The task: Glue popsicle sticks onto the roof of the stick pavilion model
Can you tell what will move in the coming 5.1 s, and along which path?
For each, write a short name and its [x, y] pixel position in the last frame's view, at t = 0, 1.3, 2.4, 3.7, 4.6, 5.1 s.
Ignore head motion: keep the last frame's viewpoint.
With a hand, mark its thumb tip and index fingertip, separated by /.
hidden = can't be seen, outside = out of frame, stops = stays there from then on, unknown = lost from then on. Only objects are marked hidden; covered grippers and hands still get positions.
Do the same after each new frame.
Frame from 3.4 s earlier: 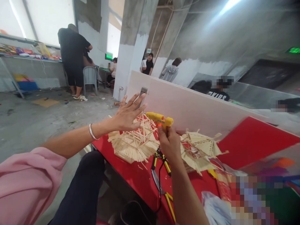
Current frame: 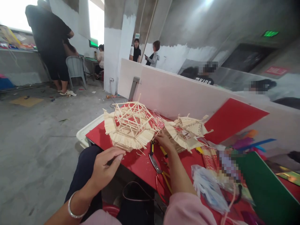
thin wooden stick: hidden hidden hidden hidden [151, 141] [140, 113]
left hand: [121, 155]/[127, 155] [132, 156]/[136, 155] [137, 159]/[140, 159] [126, 152]/[126, 149] [133, 138]/[136, 139] [140, 89]/[141, 91]
right hand: [153, 133]/[154, 133] [151, 142]/[153, 141] [145, 141]/[148, 140] [143, 139]/[144, 137] [151, 147]/[150, 146] [138, 135]/[136, 136]

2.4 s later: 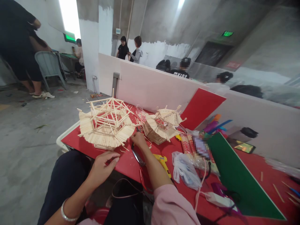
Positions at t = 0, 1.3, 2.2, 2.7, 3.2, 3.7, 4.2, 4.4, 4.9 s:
thin wooden stick: hidden hidden [129, 137] [115, 110] [114, 108] stops
left hand: [117, 158]/[121, 156] [108, 152]/[109, 148] [108, 137]/[112, 137] [113, 85]/[115, 87] [115, 87]/[116, 90] stops
right hand: [130, 137]/[133, 136] [127, 135]/[129, 133] [129, 143]/[129, 142] [115, 133]/[114, 134] [115, 128]/[113, 129] stops

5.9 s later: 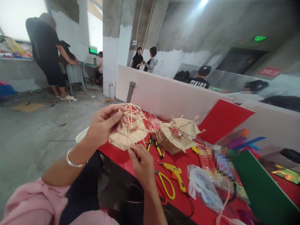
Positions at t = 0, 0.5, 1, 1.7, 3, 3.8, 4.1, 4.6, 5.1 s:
thin wooden stick: [126, 131] [147, 158] [142, 155] [142, 154] [124, 124] stops
left hand: [125, 115]/[126, 113] [142, 161]/[143, 167] [139, 157]/[142, 159] [137, 157]/[141, 159] [128, 122]/[127, 124] [125, 122]/[125, 123] stops
right hand: [130, 150]/[127, 148] [134, 175]/[131, 174] [137, 169]/[133, 169] [138, 169]/[133, 168] [138, 168]/[134, 168] [137, 169]/[133, 169] [137, 169]/[133, 169] [141, 158]/[145, 147] [127, 156]/[137, 142]

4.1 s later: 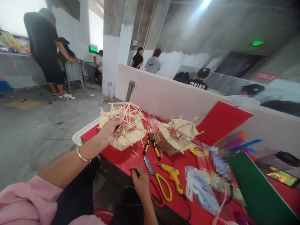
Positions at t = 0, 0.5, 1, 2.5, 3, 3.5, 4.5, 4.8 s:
right hand: [134, 170]/[130, 170] [138, 159]/[142, 147] [124, 157]/[134, 142] stops

